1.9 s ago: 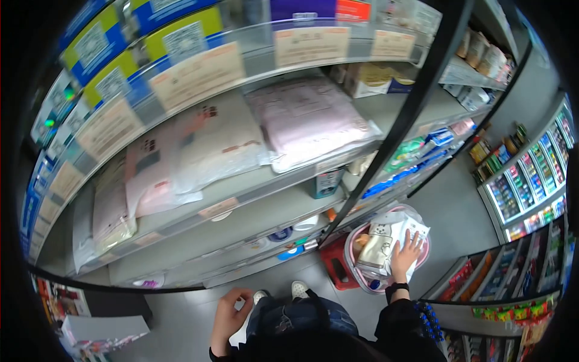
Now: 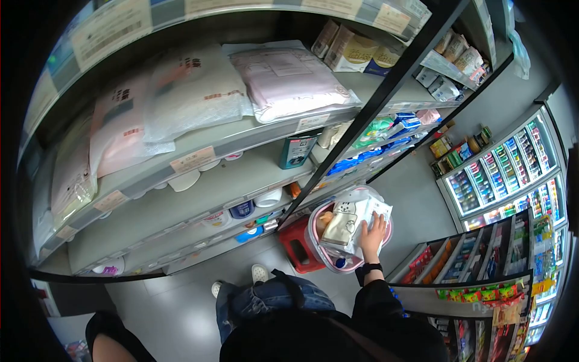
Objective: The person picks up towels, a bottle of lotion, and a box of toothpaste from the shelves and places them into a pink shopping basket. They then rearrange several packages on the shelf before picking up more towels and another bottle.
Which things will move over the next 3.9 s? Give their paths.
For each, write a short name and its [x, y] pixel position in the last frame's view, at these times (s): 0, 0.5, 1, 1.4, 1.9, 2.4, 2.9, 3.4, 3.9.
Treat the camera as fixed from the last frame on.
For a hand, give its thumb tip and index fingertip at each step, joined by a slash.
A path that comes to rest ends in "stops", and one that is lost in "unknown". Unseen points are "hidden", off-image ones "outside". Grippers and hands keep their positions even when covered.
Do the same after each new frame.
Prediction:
small white toiletry container: hidden hidden hidden [61, 246] [61, 246] [65, 247] [69, 248] [254, 307] [407, 238]

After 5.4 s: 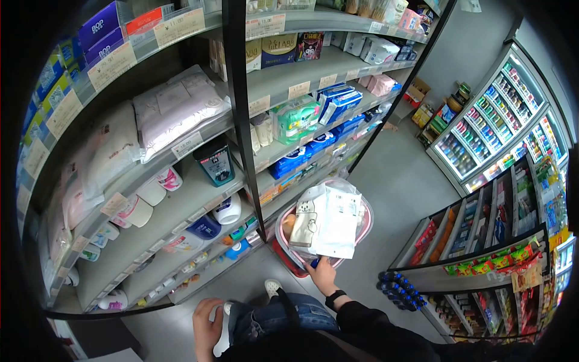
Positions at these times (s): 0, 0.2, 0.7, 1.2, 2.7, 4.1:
white shampoo bottle with blue cap: [315, 262] [317, 261] [323, 267] [270, 296] [120, 318] [128, 293]
left hand: [220, 309]/[221, 303] [217, 312]/[217, 306] [217, 313]/[217, 308] [233, 311]/[226, 293] [117, 316]/[113, 314] [127, 287]/[117, 285]
right hand: [306, 264]/[321, 258] [308, 264]/[321, 258] [321, 279]/[330, 269] [294, 299]/[295, 285] [156, 290]/[152, 286] [193, 317]/[189, 311]

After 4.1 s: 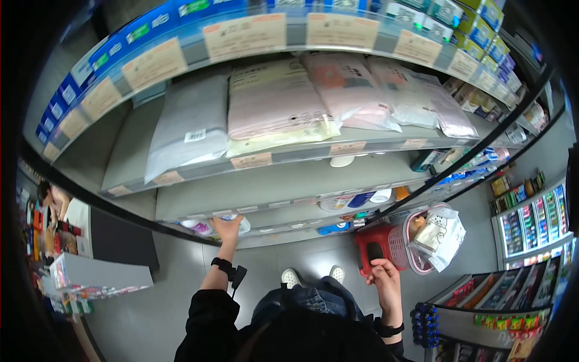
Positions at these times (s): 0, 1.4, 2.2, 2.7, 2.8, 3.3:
packaged cream towel with cat print: hidden [438, 230] [448, 223] [362, 225] [305, 230] [117, 168]
left hand: [242, 216]/[224, 209] [263, 237]/[263, 235] [372, 251]/[368, 238] [359, 275]/[336, 245] [304, 280]/[278, 250] [99, 175]/[102, 160]
right hand: [376, 269]/[373, 263] [434, 246]/[448, 243] [451, 240]/[453, 224] [391, 265]/[388, 234] [381, 267]/[380, 241] [343, 265]/[345, 255]

